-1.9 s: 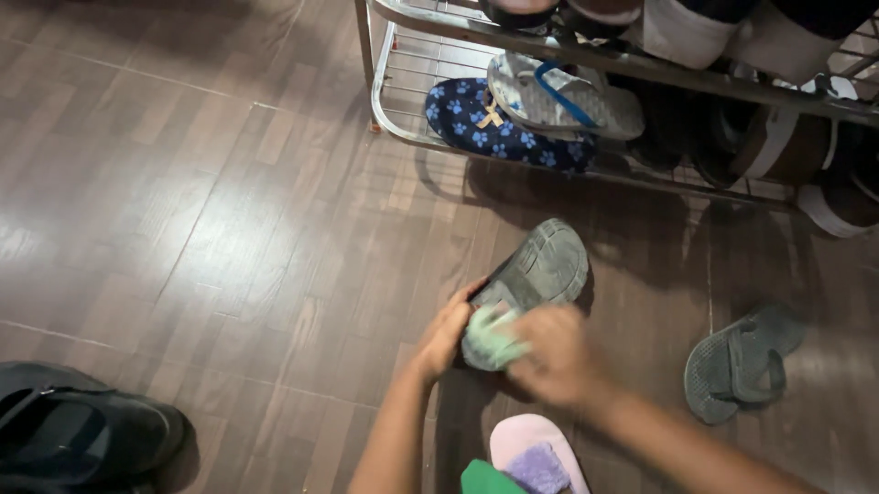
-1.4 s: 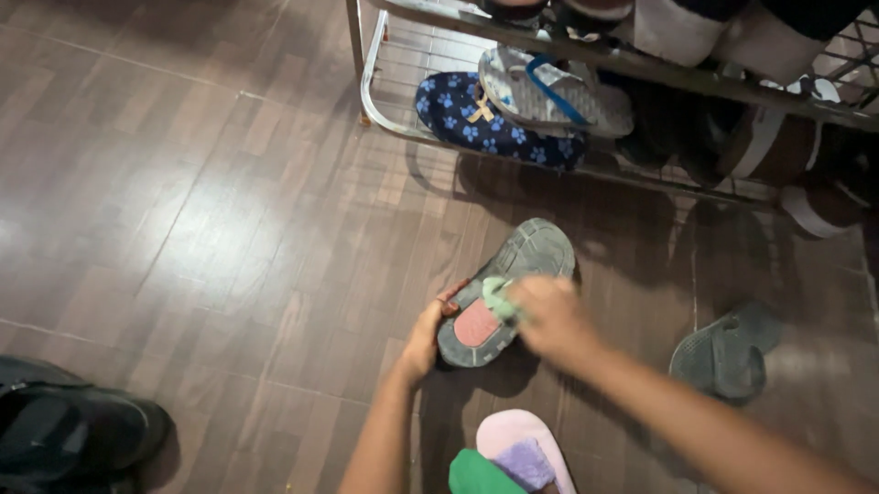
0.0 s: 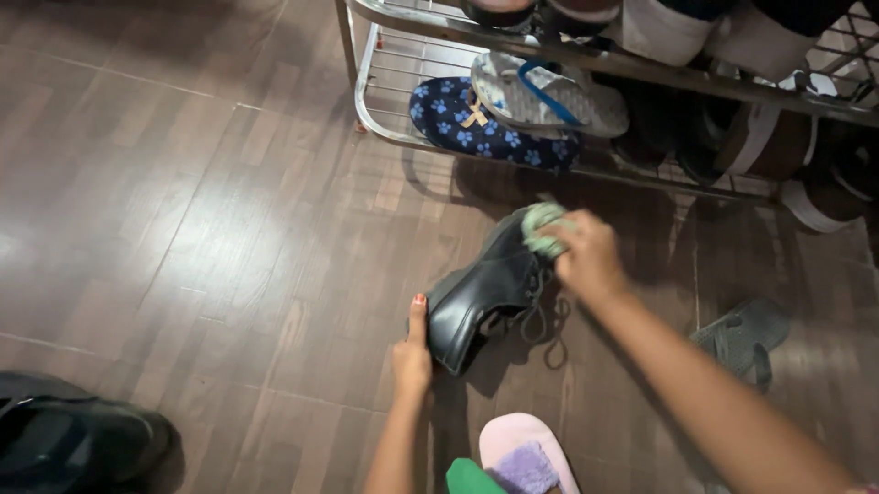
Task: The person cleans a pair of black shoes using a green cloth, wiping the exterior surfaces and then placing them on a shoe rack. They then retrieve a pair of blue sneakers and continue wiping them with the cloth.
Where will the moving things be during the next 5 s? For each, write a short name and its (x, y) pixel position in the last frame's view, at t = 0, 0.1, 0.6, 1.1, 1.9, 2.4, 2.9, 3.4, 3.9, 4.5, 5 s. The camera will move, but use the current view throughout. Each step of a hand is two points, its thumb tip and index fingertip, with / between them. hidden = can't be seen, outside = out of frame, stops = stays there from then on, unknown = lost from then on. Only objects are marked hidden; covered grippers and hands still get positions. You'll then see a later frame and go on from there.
green cloth: (544, 228) (558, 222) (492, 351) hidden hidden hidden hidden hidden hidden hidden hidden
black lace-up shoe: (492, 291) (491, 290) (477, 286) (552, 270) hidden hidden hidden hidden hidden hidden hidden
left hand: (420, 300)/(436, 350) (420, 302)/(439, 350) (400, 309)/(431, 330) (476, 309)/(533, 333) unknown
right hand: (567, 249)/(538, 231) (573, 232)/(558, 213) (515, 378)/(506, 362) (551, 385)/(580, 312) unknown

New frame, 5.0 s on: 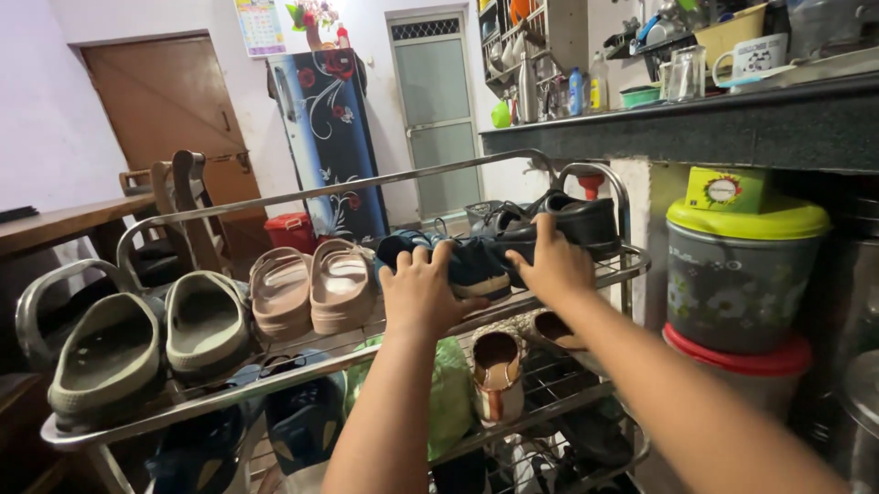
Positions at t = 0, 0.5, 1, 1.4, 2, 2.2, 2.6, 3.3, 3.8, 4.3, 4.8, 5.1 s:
left hand: (486, 306)/(446, 247) (430, 375)/(432, 308) outside outside unknown
right hand: (514, 251)/(542, 221) (522, 265)/(541, 207) outside outside outside outside outside outside outside outside outside outside

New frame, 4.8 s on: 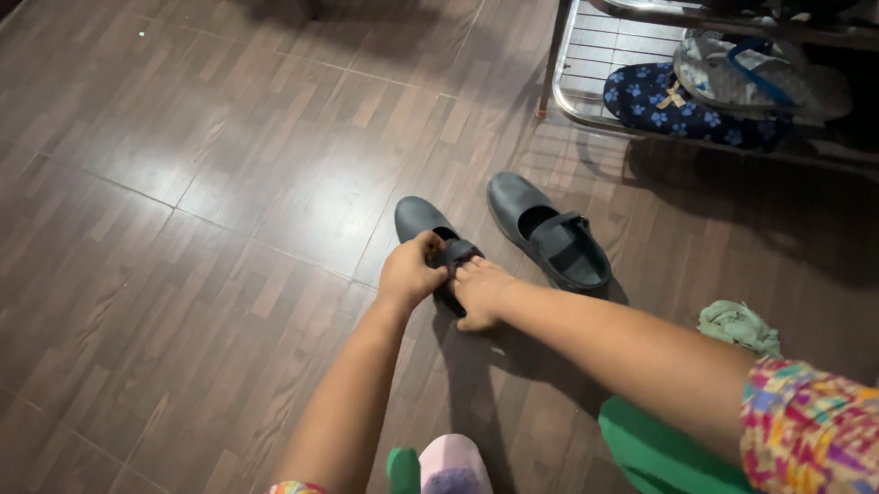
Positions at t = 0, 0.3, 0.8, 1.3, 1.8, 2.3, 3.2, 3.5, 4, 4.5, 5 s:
dark brown sock: (455, 268) (460, 262) (459, 271) (468, 282) (468, 272) (584, 220) (499, 242) (489, 240) (470, 229) (471, 225) (479, 234)
dark brown sock: hidden hidden hidden hidden hidden (603, 155) (566, 227) (575, 230) (558, 242) (558, 242) (561, 235)
left hand: (445, 273)/(437, 249) (438, 262)/(437, 234) (449, 266)/(442, 243) (458, 262)/(436, 228) (445, 265)/(448, 236) (546, 231)/(542, 187) (495, 289)/(495, 244) (474, 286)/(476, 264) (497, 256)/(480, 256) (472, 253)/(473, 257) (478, 245)/(457, 235)
right hand: (462, 326)/(463, 288) (471, 336)/(451, 288) (482, 335)/(454, 291) (481, 311)/(471, 298) (488, 272)/(482, 262) (635, 145)/(611, 133) (560, 276)/(554, 235) (608, 225)/(608, 217) (560, 259)/(560, 242) (579, 267)/(565, 255) (571, 239)/(557, 231)

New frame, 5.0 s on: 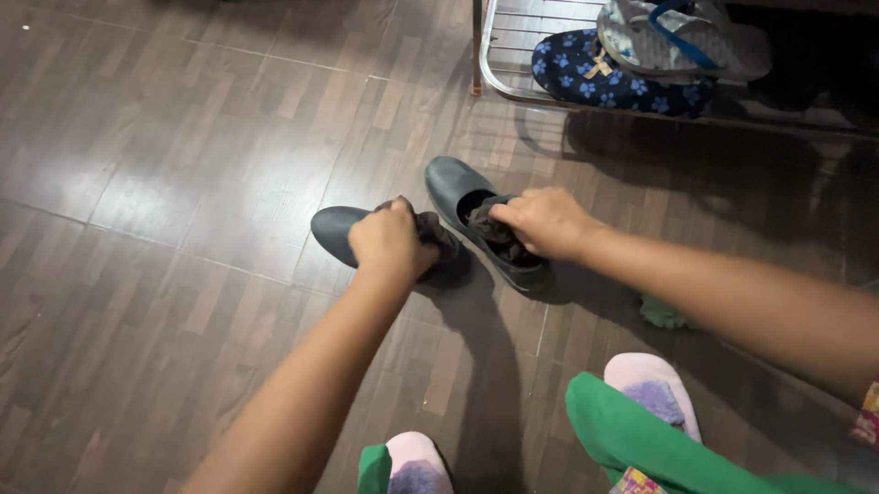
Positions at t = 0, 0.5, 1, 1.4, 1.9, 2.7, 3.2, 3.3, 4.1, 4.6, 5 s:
black strap shoe: (485, 222) (489, 228) (484, 219) (488, 220) (500, 220) (523, 233) (516, 213) (516, 213) (516, 213) (516, 213) (531, 220)
black strap shoe: (385, 244) (390, 251) (390, 242) (391, 240) (386, 241) (391, 228) (435, 239) (446, 241) (451, 239) (448, 239) (458, 239)
dark brown sock: (423, 229) (402, 223) (428, 242) (423, 235) (371, 230) (377, 214) (446, 261) (451, 259) (453, 251) (445, 229) (460, 227)
dark brown sock: (494, 228) (484, 219) (475, 205) (479, 205) (489, 203) (512, 213) (522, 218) (522, 218) (522, 218) (522, 218) (544, 231)
left hand: (423, 240)/(401, 231) (435, 245)/(429, 253) (420, 247)/(416, 247) (432, 245)/(393, 239) (410, 257)/(400, 248) (424, 249)/(398, 224) (457, 327)/(458, 314) (469, 333)/(472, 317) (470, 331)/(468, 322) (469, 328)/(471, 315) (508, 321)/(522, 281)
right hand: (516, 228)/(501, 220) (512, 252)/(505, 231) (515, 255)/(493, 234) (519, 261)/(497, 234) (525, 265)/(484, 211) (545, 272)/(502, 231) (496, 276)/(472, 271) (482, 303)/(484, 299) (475, 308)/(469, 295) (448, 287)/(435, 246) (583, 271)/(563, 261)

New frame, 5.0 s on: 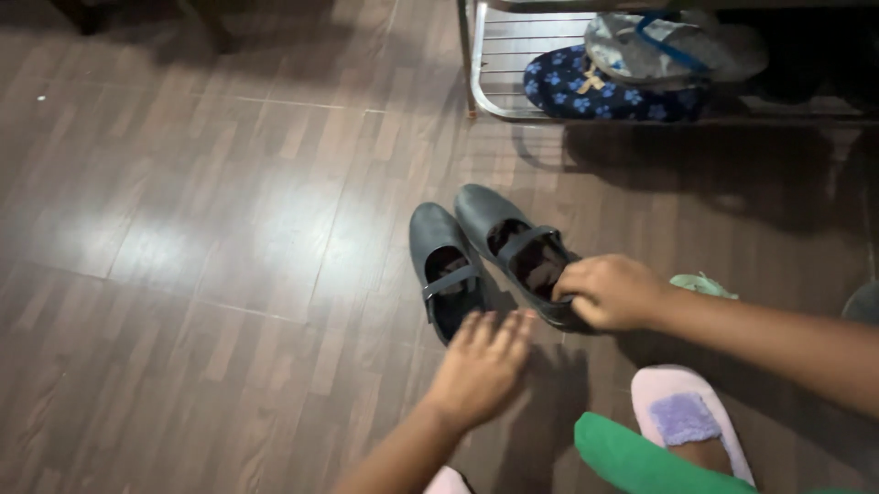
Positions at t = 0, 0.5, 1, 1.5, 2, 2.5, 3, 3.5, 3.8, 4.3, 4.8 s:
green cloth: (702, 288) (702, 288) (702, 288) (659, 300) (475, 253) (459, 258) (472, 268) (448, 297) (418, 308) (399, 340) (492, 254)
black strap shoe: (521, 254) (514, 242) (545, 258) (548, 205) stops
black strap shoe: (448, 276) (448, 276) (454, 270) (466, 307) (464, 333) (463, 335) (475, 335) (473, 358) (463, 360) (467, 340) (446, 331)
dark brown sock: (534, 268) (512, 234) (546, 183) (546, 183) (546, 183) (546, 183) (546, 183) hidden hidden hidden hidden
left hand: (511, 359)/(519, 316) (562, 355)/(554, 324) (487, 343)/(487, 302) (453, 384)/(450, 361) (442, 382)/(424, 346) (453, 377)/(426, 355) (472, 375)/(453, 347) (489, 395)/(485, 368) (489, 387)/(487, 361) (492, 383)/(488, 372) (438, 382)/(447, 366)
right hand: (579, 300)/(558, 291) (536, 287)/(503, 253) (603, 313)/(579, 283) (652, 313)/(660, 266) (498, 266)/(481, 246) (487, 269)/(461, 250) (508, 277)/(479, 257) (457, 292)/(458, 277) (450, 308)/(425, 297) (438, 343)/(410, 332) (505, 224)/(497, 215)

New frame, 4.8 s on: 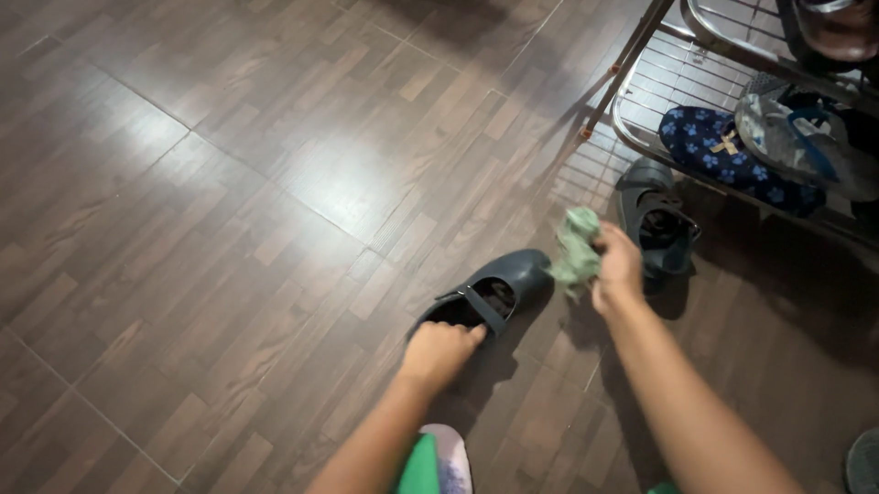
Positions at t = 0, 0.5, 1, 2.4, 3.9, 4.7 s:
green cloth: (577, 251) (539, 275) (544, 256) (523, 281) (490, 258) (531, 274)
black strap shoe: (481, 305) (472, 306) (474, 303) (462, 306) (480, 304) (501, 320)
left hand: (460, 345)/(473, 335) (483, 348)/(461, 341) (487, 349)/(461, 349) (463, 362)/(463, 349) (510, 369)/(493, 355) (528, 411)/(548, 388)
right hand: (598, 231)/(591, 221) (526, 292)/(531, 273) (534, 247)/(543, 239) (517, 286)/(520, 268) (489, 276)/(481, 264) (517, 299)/(509, 277)

